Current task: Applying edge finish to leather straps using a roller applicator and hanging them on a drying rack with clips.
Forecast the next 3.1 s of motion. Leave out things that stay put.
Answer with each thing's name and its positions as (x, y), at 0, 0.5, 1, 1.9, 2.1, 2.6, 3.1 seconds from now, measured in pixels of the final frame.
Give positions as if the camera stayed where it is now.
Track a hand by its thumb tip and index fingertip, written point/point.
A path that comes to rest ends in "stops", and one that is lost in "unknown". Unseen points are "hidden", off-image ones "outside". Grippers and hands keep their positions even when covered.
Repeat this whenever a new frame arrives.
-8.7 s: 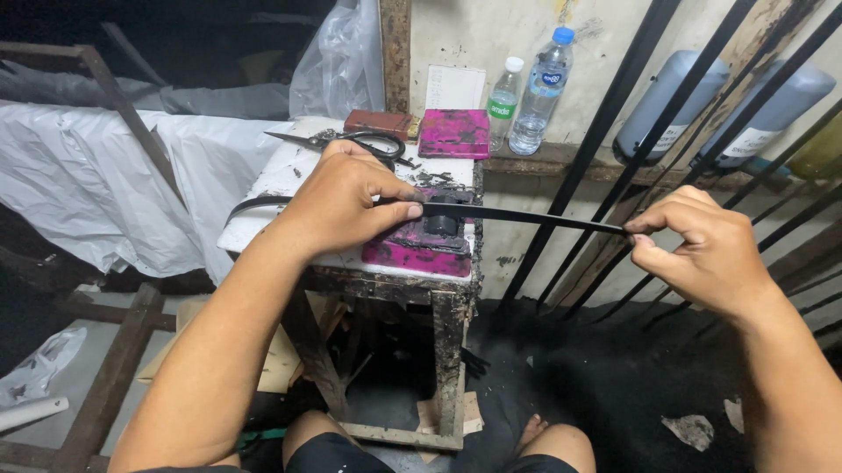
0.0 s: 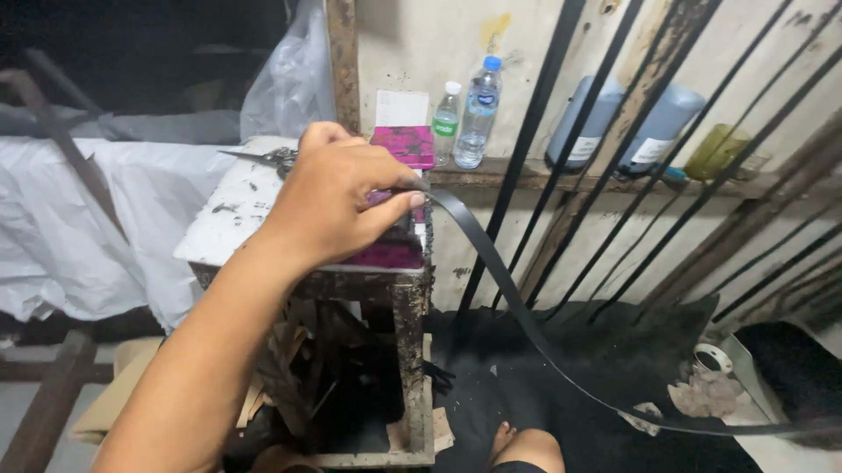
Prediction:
long black leather strap: (559, 371) (577, 399) (547, 376) outside outside outside outside
left hand: (414, 202)/(415, 191) (390, 208)/(399, 197) (368, 163)/(371, 152) outside outside outside outside

